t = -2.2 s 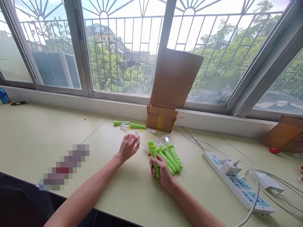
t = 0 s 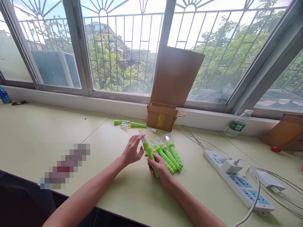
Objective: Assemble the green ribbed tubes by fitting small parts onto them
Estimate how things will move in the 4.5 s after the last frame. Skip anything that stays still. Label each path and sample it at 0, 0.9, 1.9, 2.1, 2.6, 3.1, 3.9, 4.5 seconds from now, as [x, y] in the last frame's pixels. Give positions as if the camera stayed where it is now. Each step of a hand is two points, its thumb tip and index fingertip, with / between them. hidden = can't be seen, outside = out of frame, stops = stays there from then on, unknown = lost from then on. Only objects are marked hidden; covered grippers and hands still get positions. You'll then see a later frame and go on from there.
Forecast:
left hand: [141, 148]/[146, 136] [141, 148]/[146, 136] [141, 150]/[147, 139] [142, 150]/[148, 139] [142, 151]/[148, 139] [142, 151]/[149, 140] [138, 146]/[139, 140] [137, 145]/[138, 136]

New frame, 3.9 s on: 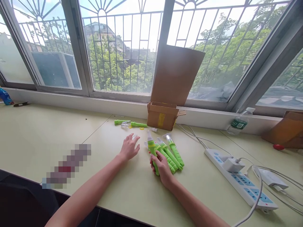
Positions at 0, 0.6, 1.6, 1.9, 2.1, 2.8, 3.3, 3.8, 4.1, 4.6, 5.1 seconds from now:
small white nozzle tip: [150, 136] [148, 136] [146, 139] [144, 141] [143, 140] hidden hidden hidden hidden hidden hidden
clear plastic cap: [134, 137] [136, 139] [144, 133] [142, 137] [141, 136] [137, 137] stops
left hand: [138, 145]/[140, 139] [138, 144]/[139, 136] [143, 152]/[147, 137] [143, 150]/[140, 131] [142, 143]/[139, 131] [140, 138]/[137, 133] stops
right hand: [151, 155]/[151, 156] [150, 156]/[150, 156] [148, 159]/[149, 158] [147, 160]/[147, 159] [147, 159]/[145, 155] [148, 156]/[148, 157] [149, 156]/[148, 154] unknown

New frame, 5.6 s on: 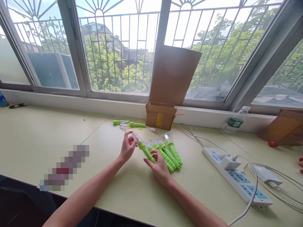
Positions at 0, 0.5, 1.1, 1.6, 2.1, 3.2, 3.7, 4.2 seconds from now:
left hand: [139, 138]/[134, 134] [139, 138]/[135, 134] [138, 137]/[133, 133] [139, 137]/[134, 135] [139, 137]/[133, 137] [139, 138]/[138, 140] stops
right hand: [146, 158]/[149, 154] [149, 155]/[149, 164] [147, 157]/[147, 160] [147, 157]/[148, 158] [148, 156]/[148, 156] [149, 156]/[151, 154] [148, 157]/[149, 157] [147, 156]/[151, 159]

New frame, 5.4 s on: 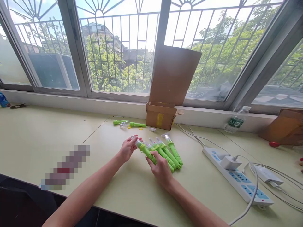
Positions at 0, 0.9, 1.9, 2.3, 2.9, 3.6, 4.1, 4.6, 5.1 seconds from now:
clear plastic cap: [135, 139] [135, 140] [135, 147] [136, 145] [138, 141] [135, 141] stops
left hand: [138, 138]/[138, 136] [138, 139]/[138, 136] [137, 135]/[134, 136] [141, 123]/[140, 129] [140, 126]/[140, 134] [132, 123]/[135, 134] stops
right hand: [148, 158]/[149, 158] [145, 158]/[150, 161] [145, 158]/[146, 165] [147, 153]/[147, 150] [139, 158]/[146, 161] stops

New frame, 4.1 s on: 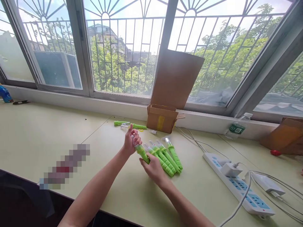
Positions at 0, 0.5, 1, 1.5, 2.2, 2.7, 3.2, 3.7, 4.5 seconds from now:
clear plastic cap: [135, 143] [136, 142] [136, 143] [137, 144] [135, 142] [137, 146] [138, 141] [135, 143] [136, 149]
left hand: [132, 124]/[136, 134] [133, 125]/[137, 135] [133, 126]/[135, 135] [137, 126]/[139, 135] [134, 125]/[137, 134] [135, 125]/[141, 133] [132, 127]/[141, 131] [134, 130]/[138, 134] [140, 136]/[139, 141]

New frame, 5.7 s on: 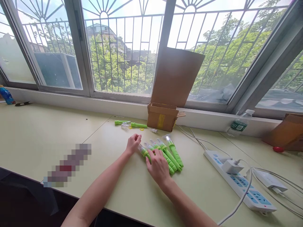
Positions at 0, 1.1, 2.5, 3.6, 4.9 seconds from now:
left hand: [142, 136]/[141, 140] [135, 134]/[133, 140] [136, 138]/[136, 141] [136, 137]/[136, 138] [138, 130]/[138, 129]

